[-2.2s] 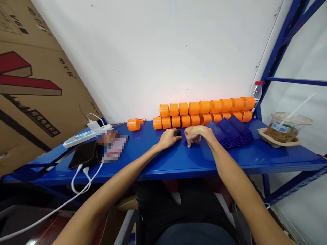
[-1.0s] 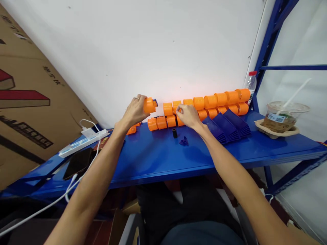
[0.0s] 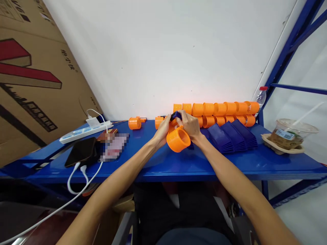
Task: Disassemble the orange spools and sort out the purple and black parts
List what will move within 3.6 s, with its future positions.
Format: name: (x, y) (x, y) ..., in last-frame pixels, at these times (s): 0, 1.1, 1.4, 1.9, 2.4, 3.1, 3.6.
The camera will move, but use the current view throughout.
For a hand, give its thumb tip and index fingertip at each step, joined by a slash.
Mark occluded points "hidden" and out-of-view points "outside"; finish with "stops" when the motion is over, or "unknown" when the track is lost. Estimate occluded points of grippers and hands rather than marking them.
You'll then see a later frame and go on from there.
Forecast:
orange spool: (178, 138) (161, 134) (162, 135) (164, 139) (168, 141) (161, 131) (158, 129)
small black part: (175, 116) (162, 112) (164, 114) (168, 116) (173, 116) (186, 134) (183, 134)
small purple piece: (178, 115) (195, 140) (198, 145) hidden hidden hidden hidden
right hand: (178, 117)/(178, 112) (195, 136)/(196, 138) (198, 141)/(198, 143) (175, 118)/(176, 117) (177, 116)/(180, 117) (187, 135)/(182, 133) (180, 135)/(177, 132)

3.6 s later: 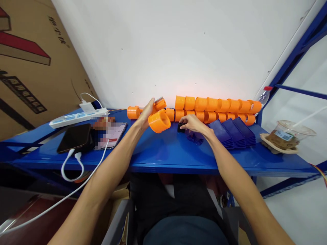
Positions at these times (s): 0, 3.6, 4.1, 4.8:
orange spool: (133, 113) hidden (126, 110) (122, 108)
orange spool: (159, 120) (129, 112) (132, 111) (134, 112)
small black part: (183, 127) (175, 124) stops
left hand: (155, 98)/(164, 102) (117, 103)/(125, 106) (121, 110)/(122, 106) (118, 111)/(118, 106)
right hand: (181, 128)/(178, 125) (135, 116)/(135, 111) (135, 117)/(134, 111) (140, 118)/(141, 110)

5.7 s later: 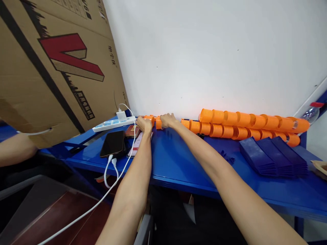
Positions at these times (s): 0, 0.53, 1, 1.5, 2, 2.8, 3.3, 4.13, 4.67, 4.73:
orange spool: (206, 116) (206, 116) (206, 116) (206, 116) (206, 116) (195, 110) (194, 133) (197, 144) stops
small black part: hidden hidden hidden hidden hidden hidden (197, 110) (203, 121) stops
small purple piece: hidden hidden hidden hidden hidden hidden (199, 109) (205, 121) stops
left hand: (145, 121)/(147, 117) (145, 121)/(147, 117) (145, 120)/(147, 117) (146, 120)/(147, 117) (146, 115)/(149, 108) (172, 104)/(175, 108) (196, 108)/(196, 117) (201, 117)/(200, 126) (203, 117)/(202, 121) (203, 117)/(202, 122)
right hand: (162, 127)/(161, 120) (162, 129)/(162, 122) (161, 128)/(162, 121) (160, 128)/(161, 120) (179, 108)/(178, 103) (198, 120)/(193, 101) (204, 123)/(200, 120) (207, 126)/(205, 126) (208, 123)/(207, 124) (208, 123)/(208, 124)

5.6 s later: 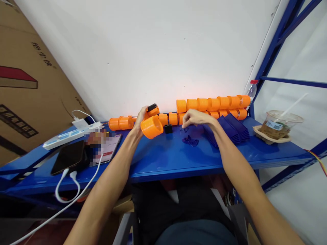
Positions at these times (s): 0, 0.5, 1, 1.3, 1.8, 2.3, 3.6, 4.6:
orange spool: (158, 131) (156, 130) (161, 134) (161, 134) (149, 121) (150, 121) (138, 108) (134, 121)
small black part: (162, 111) (159, 111) (164, 113) (166, 110) (174, 129) stops
small purple piece: (185, 129) (186, 145) stops
right hand: (182, 125)/(185, 126) (185, 144)/(184, 143) (167, 114)/(168, 115) (171, 110)/(172, 112) (178, 126)/(174, 126) (174, 129)/(171, 123) (139, 116)/(139, 105) (133, 126)/(135, 117)

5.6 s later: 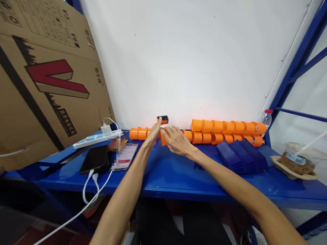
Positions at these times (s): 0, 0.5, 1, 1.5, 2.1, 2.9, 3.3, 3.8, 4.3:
orange spool: (165, 136) (170, 147) (169, 150) (156, 141) (166, 146) (166, 148) (169, 151) (168, 142) (167, 139)
small black part: (162, 118) (178, 127) (180, 131) (167, 124) (176, 129) (178, 130) (181, 132) (197, 128) (191, 146)
small purple piece: hidden (181, 128) (182, 130) (201, 122) (206, 158) (205, 159) (205, 159) (205, 159) hidden
left hand: (164, 118)/(162, 126) (176, 125)/(178, 131) (176, 128)/(177, 133) (166, 122)/(171, 124) (173, 127)/(178, 129) (176, 127)/(178, 130) (180, 129)/(180, 132) (171, 122)/(177, 126) (168, 119)/(172, 122)
right hand: (167, 141)/(161, 131) (181, 132)/(183, 131) (183, 133)/(182, 133) (198, 122)/(196, 126) (205, 158)/(207, 155) (197, 134)/(198, 139) (183, 135)/(184, 134) (198, 127)/(196, 124) (194, 145)/(189, 141)

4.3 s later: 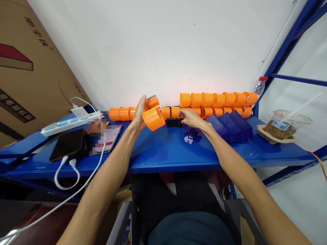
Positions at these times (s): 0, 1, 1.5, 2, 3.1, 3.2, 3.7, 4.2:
orange spool: (154, 117) (154, 117) (154, 117) (159, 121) (116, 96) (117, 96) (112, 99) (112, 100)
right hand: (183, 121)/(178, 118) (182, 123)/(177, 117) (184, 118)/(178, 113) (160, 130)/(150, 113) (147, 117)/(144, 100) (141, 122)/(137, 106) (138, 121)/(132, 99) (138, 83)/(141, 78)

